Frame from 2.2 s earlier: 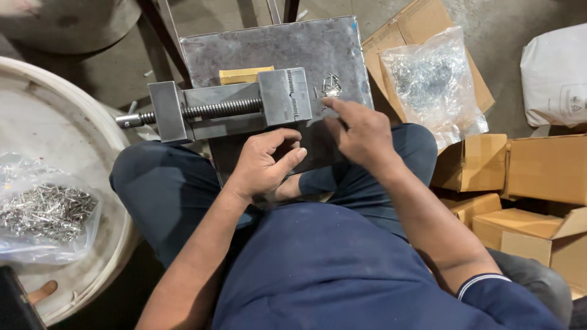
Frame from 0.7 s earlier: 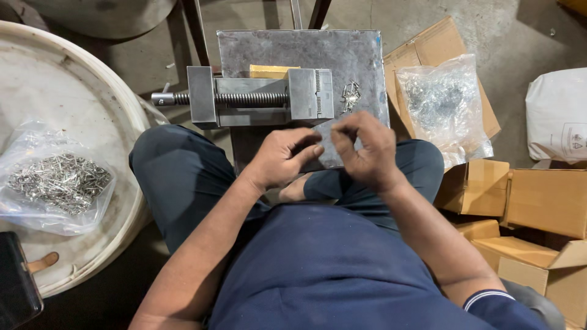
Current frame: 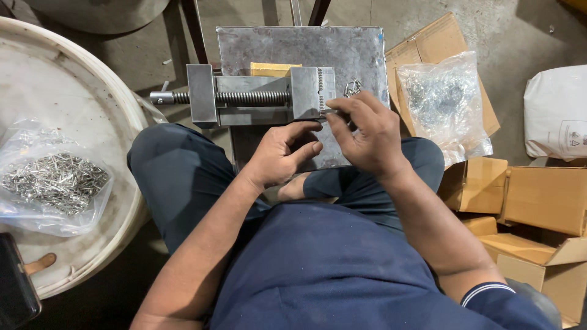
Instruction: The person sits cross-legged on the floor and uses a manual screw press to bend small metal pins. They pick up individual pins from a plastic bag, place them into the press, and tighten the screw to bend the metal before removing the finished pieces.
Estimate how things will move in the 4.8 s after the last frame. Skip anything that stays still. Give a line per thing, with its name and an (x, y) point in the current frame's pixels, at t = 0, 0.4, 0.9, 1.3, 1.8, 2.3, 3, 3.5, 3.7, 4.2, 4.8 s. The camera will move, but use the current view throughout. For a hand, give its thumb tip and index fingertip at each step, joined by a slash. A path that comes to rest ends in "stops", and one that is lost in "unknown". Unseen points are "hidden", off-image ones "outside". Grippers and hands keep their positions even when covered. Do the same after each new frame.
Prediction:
small metal pin: hidden hidden hidden (330, 137) (325, 142) (326, 112) (323, 112) hidden hidden hidden hidden
small metal pin: hidden hidden hidden hidden hidden (321, 137) (321, 137) (321, 147) (322, 153) (329, 118) (329, 114)
left hand: (320, 148)/(322, 130) (319, 146)/(319, 131) (322, 148)/(322, 133) (322, 150)/(321, 129) (321, 147)/(318, 147) (318, 142)/(319, 146) (317, 142)/(318, 148) (317, 151)/(320, 158) (318, 153)/(319, 160) (319, 148)/(324, 132) (321, 147)/(326, 134)
right hand: (331, 115)/(332, 105) (366, 118)/(367, 110) (352, 113)/(355, 110) (344, 135)/(342, 139) (331, 145)/(330, 142) (335, 117)/(339, 112) (329, 116)/(330, 110) (324, 153)/(328, 146) (325, 154)/(328, 148) (337, 119)/(341, 114) (335, 115)/(339, 113)

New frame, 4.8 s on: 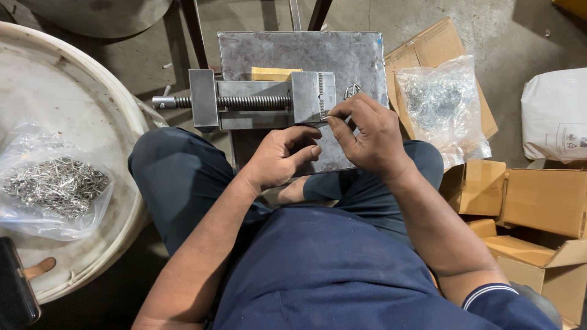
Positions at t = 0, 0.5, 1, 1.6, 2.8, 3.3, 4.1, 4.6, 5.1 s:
small metal pin: hidden hidden hidden hidden (351, 127) (344, 128) (331, 127) (327, 123) (323, 120)
right hand: (332, 119)/(336, 116) (332, 119)/(335, 115) (326, 121)/(328, 116) (368, 122)/(370, 116) (357, 122)/(357, 123) (353, 128)/(351, 130) (340, 130)/(342, 128) (334, 124)/(336, 121) (329, 124)/(328, 116)

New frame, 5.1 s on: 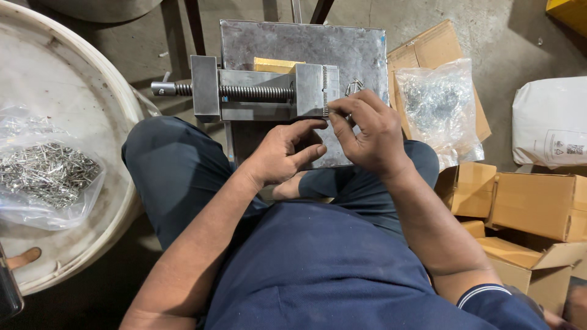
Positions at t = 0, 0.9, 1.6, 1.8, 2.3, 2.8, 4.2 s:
steel screw vise: (261, 93) (261, 93) (276, 97) (272, 104) (273, 100) (268, 111) (299, 90)
brass bar: (278, 65) (278, 65) (278, 65) (278, 65) (278, 65) (278, 65) (397, 28)
left hand: (324, 151)/(329, 127) (288, 172)/(289, 157) (136, 71)/(176, 100) (150, 65)/(171, 81) (170, 74)/(171, 73) (167, 65)/(169, 91) (321, 118)/(306, 45)
right hand: (333, 114)/(332, 106) (329, 127)/(369, 65) (326, 140)/(360, 42) (321, 139)/(350, 46) (326, 138)/(349, 50) (280, 146)/(282, 65) outside

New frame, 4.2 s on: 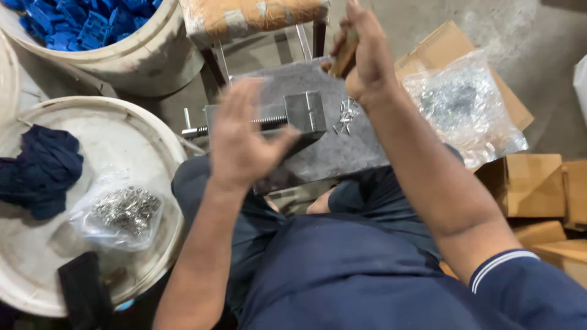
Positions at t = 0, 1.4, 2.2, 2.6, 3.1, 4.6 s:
left hand: (291, 137)/(259, 92) (305, 139)/(297, 101) (303, 135)/(295, 101) (304, 133)/(296, 94) (302, 132)/(295, 96) (305, 139)/(295, 97)
right hand: (351, 12)/(346, 26) (316, 53)/(314, 74) (307, 78)/(312, 96) (307, 82)/(316, 101) (313, 92)/(322, 110) (308, 40)/(309, 67)

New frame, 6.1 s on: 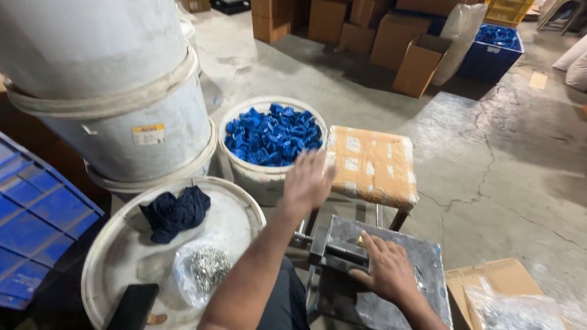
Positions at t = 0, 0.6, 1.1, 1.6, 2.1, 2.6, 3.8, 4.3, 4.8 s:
steel screw vise: (349, 256) (352, 253) (345, 253) (345, 248) (345, 241) (330, 254) (345, 253) stops
handful of metal pins: hidden hidden hidden hidden hidden hidden (351, 299) (343, 299) (298, 288)
left hand: (335, 164)/(323, 148) (308, 187)/(305, 186) (312, 241)/(297, 221) (322, 234)/(312, 216) (319, 250)/(320, 248) (345, 268)/(367, 284) (350, 281)/(363, 291) (344, 283)/(351, 290) (301, 272)/(306, 282)
right hand: (353, 273)/(364, 228) (353, 271)/(368, 227) (359, 267)/(369, 225) (359, 262)/(369, 223) (358, 267)/(369, 215) (360, 297)/(377, 247) (357, 328)/(384, 278) (383, 320)/(386, 299) (387, 321)/(390, 308)

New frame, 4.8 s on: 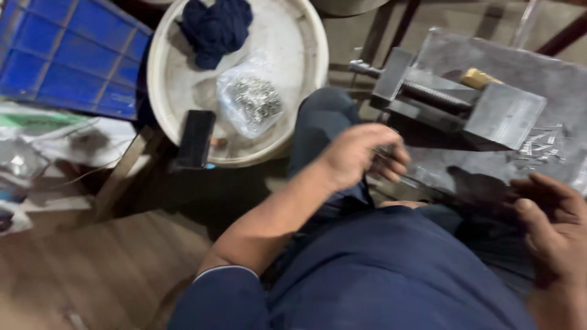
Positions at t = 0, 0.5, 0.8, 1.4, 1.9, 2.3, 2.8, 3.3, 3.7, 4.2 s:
steel screw vise: (451, 103) (451, 103) (451, 103) (451, 103) (451, 103) (451, 103) (451, 103) (451, 103) (479, 100) (493, 91)
handful of metal pins: (382, 154) (253, 103) hidden hidden hidden hidden hidden hidden hidden hidden
small metal pin: hidden hidden hidden hidden hidden (485, 200) (517, 162) (560, 110) (551, 110) (551, 110)
left hand: (389, 134)/(396, 146) (255, 91)/(258, 91) (270, 89)/(271, 92) (274, 100)/(260, 93) (368, 145)/(362, 133) (480, 198)/(477, 191) (468, 187)/(467, 190) (358, 80)/(372, 82) (382, 72)/(386, 56) (388, 88)/(389, 70)
right hand: (519, 198)/(531, 181) (544, 196)/(557, 177) (547, 194)/(558, 176) (565, 192)/(574, 184) (541, 179)/(545, 178) (507, 206)/(495, 202) (526, 197)/(531, 191) (561, 118)/(570, 112) (554, 119)/(560, 112) (556, 119)/(561, 110)

